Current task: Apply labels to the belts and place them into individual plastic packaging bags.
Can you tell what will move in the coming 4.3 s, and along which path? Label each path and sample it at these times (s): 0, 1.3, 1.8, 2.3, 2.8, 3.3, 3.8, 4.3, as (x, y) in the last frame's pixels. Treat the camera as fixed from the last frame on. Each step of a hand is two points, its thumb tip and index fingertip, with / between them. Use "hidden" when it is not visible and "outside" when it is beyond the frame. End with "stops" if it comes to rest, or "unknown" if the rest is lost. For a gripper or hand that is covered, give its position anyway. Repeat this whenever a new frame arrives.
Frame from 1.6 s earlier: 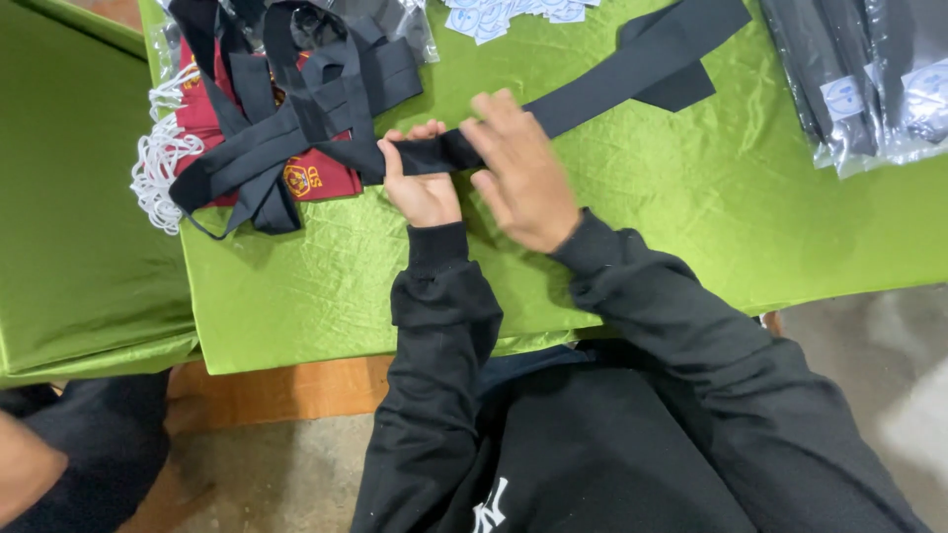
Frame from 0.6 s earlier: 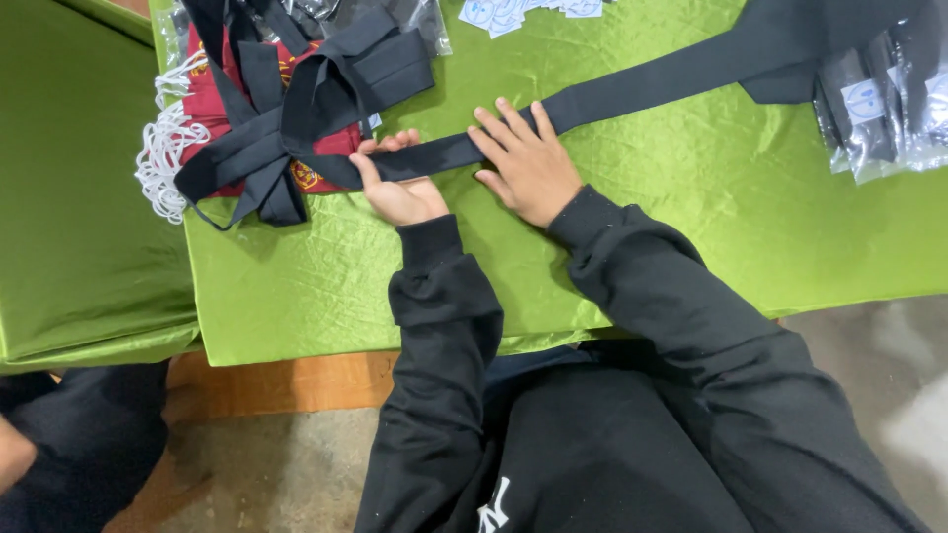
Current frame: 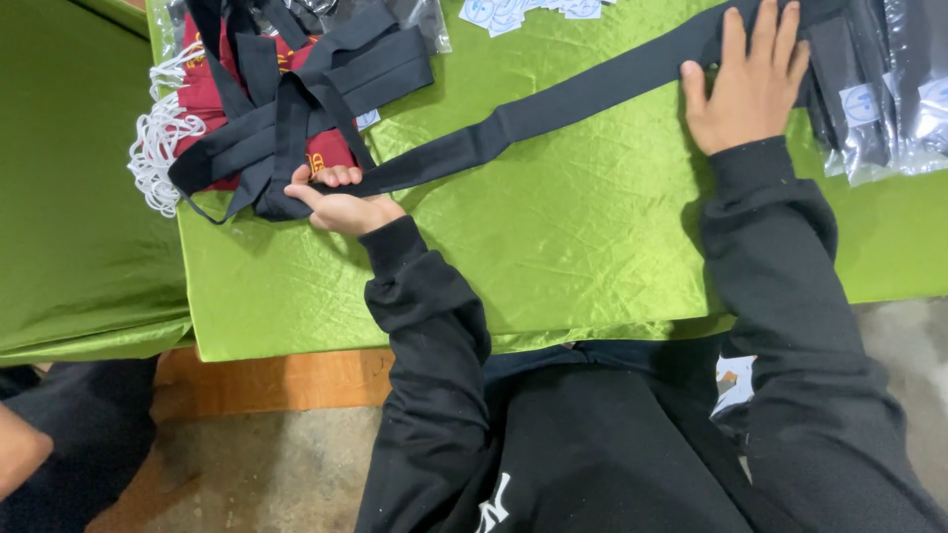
black fabric necktie: (533, 116) (539, 117) (571, 88) (596, 84) (656, 67) (627, 83) stops
left hand: (286, 188)/(315, 170) (275, 226)/(297, 204) (412, 159)/(416, 145) (300, 201)/(310, 186) (288, 222)/(299, 197) (455, 200)/(436, 164) (475, 211)/(449, 175) (479, 208)/(449, 169)
right hand: (683, 65)/(723, 17) (552, 135)/(566, 82) (489, 188)/(482, 150) (659, 75)/(673, 49) (570, 143)/(568, 101) (686, 73)/(692, 79) (464, 192)/(438, 159) (675, 72)/(702, 28)

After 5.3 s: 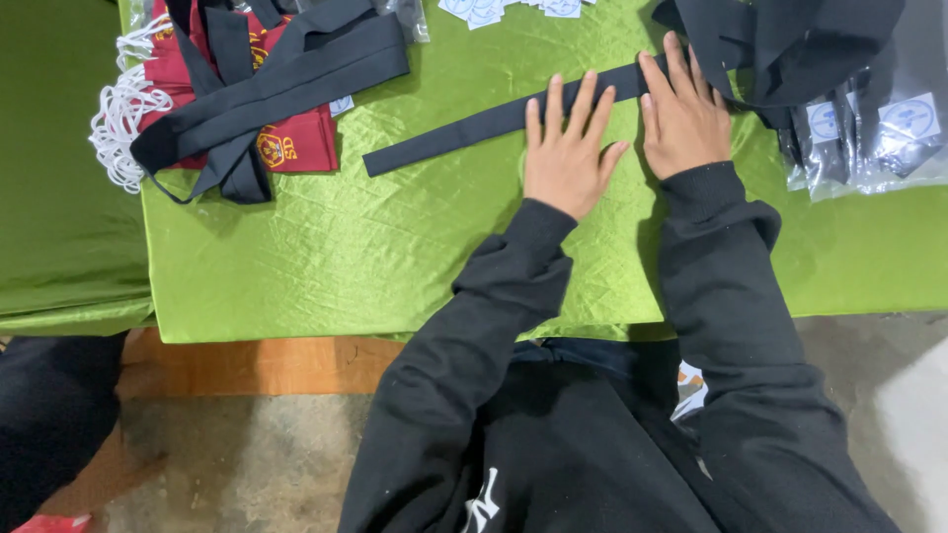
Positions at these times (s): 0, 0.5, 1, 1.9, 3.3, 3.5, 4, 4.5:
black fabric necktie: (622, 81) (617, 86) (617, 86) (618, 102) (334, 128) (341, 133) (373, 158) (378, 158)
left hand: (620, 144)/(601, 88) (487, 174)/(453, 131) (451, 163)/(414, 122) (559, 122)/(565, 103) (217, 185)/(235, 175) (226, 178)/(236, 184) (243, 176)/(202, 172) (250, 186)/(254, 175)
right hand: (644, 97)/(646, 55) (650, 95)/(650, 52) (642, 99)/(645, 56) (634, 96)/(623, 79) (662, 122)/(661, 121) (625, 108)/(644, 93) (676, 75)/(681, 78) (454, 182)/(441, 133)

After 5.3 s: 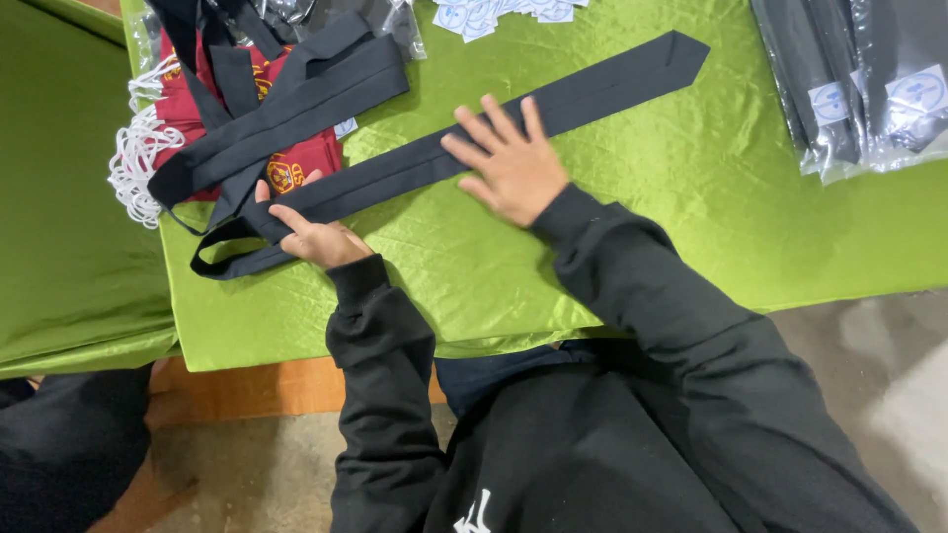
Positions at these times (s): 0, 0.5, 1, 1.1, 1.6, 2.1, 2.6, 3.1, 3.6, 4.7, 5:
black fabric necktie: (385, 176) (385, 171) (463, 148) (488, 144) (461, 172) (467, 164) (507, 153) (539, 164) (614, 116) (638, 116) (572, 199)
left hand: (269, 207)/(263, 182) (268, 205)/(262, 180) (379, 173)/(365, 158) (410, 163)/(399, 148) (402, 174)/(412, 163) (395, 174)/(403, 161) (434, 166)/(448, 156) (470, 148)/(495, 141) (461, 140)/(476, 132) (525, 194)/(502, 113) (500, 247)/(481, 228)
right hand: (465, 174)/(454, 128) (655, 54)/(663, 26) (899, 4)/outside (902, 0)/(884, 9) (482, 177)/(472, 130) (503, 183)/(490, 133) (518, 185)/(523, 108) (526, 179)/(513, 147) (751, 51)/(758, 56) (528, 174)/(518, 199) (615, 79)/(596, 124)

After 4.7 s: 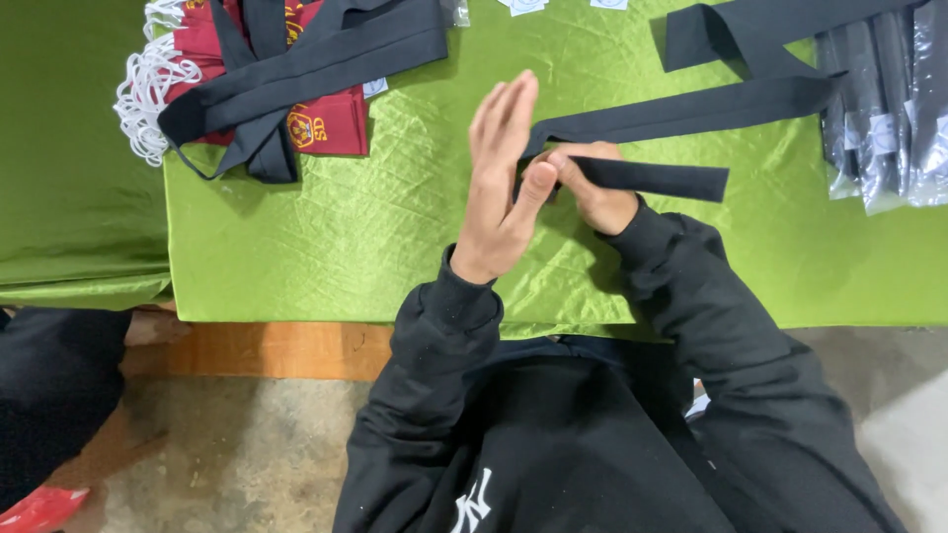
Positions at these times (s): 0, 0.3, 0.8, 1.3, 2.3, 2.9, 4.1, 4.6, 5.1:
black fabric necktie: (681, 113) (594, 191) (517, 176) (479, 169) (516, 179) (514, 179) (482, 188) (495, 181) (499, 184)
left hand: (556, 176)/(541, 89) (515, 230)/(498, 208) (390, 255)/(368, 277) (267, 273)/(269, 310) (329, 300)/(316, 289) (319, 293)/(307, 283) (584, 161)/(578, 128) (591, 129)/(599, 103) (609, 143)/(602, 103)
right hand: (557, 158)/(540, 183) (656, 74)/(627, 118) (673, 47)/(664, 96) (683, 27)/(693, 49) (722, 21)/(726, 40) (708, 32)/(742, 52) (725, 54)/(693, 39) (707, 42)/(691, 40) (706, 44)/(690, 40)

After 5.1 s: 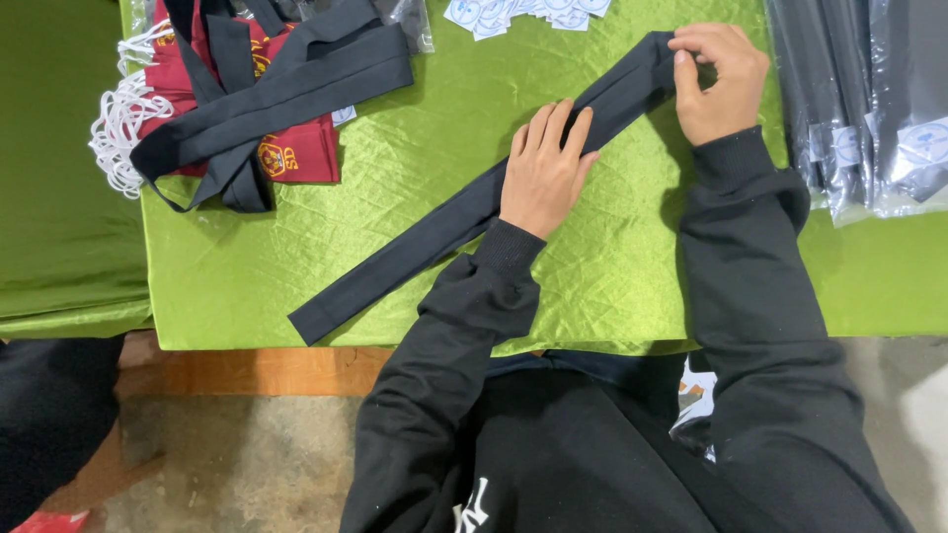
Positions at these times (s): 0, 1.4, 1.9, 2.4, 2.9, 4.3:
black fabric necktie: (486, 195) (478, 165) (479, 165) (473, 167) (484, 162) (481, 155)
left hand: (594, 151)/(584, 112) (260, 261)/(246, 251) (403, 232)/(388, 210) (528, 212)/(509, 161) (584, 193)/(560, 133) (435, 221)/(389, 176)
right hand: (684, 50)/(668, 47) (690, 39)/(681, 42) (692, 38)/(683, 39) (667, 42)/(667, 35) (539, 144)/(523, 108) (587, 85)/(580, 44)

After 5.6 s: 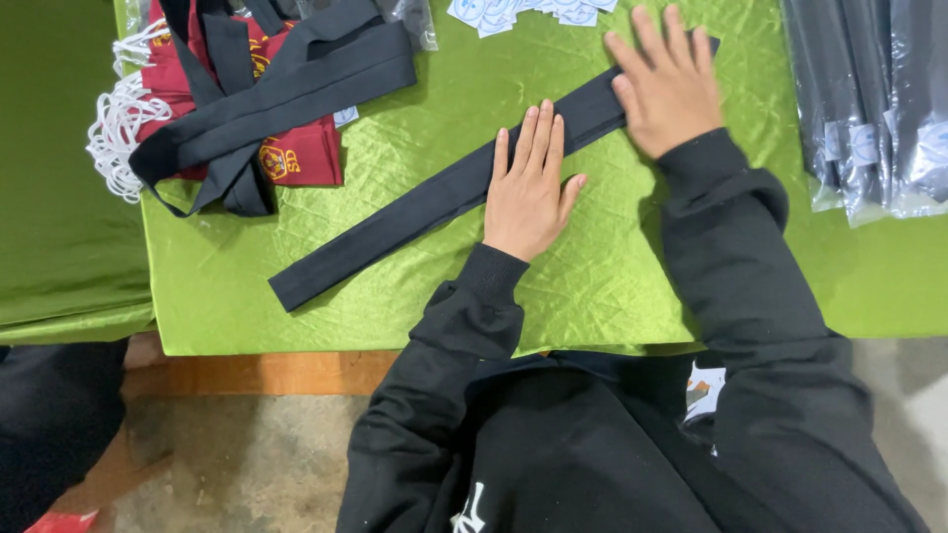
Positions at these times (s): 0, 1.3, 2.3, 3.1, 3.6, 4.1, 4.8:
black fabric necktie: (486, 170) (480, 164) (550, 130) (606, 98) (558, 142) (584, 152) (579, 156)
left hand: (586, 175)/(560, 116) (269, 280)/(266, 290) (467, 196)/(460, 162) (464, 189)/(487, 167) (450, 217)/(449, 180) (558, 178)/(544, 128) (509, 238)/(487, 204)
right hand: (614, 80)/(609, 36) (578, 95)/(571, 53) (592, 82)/(594, 78) (545, 164)/(521, 135) (643, 82)/(647, 71) (650, 85)/(663, 21) (664, 85)/(673, 28)

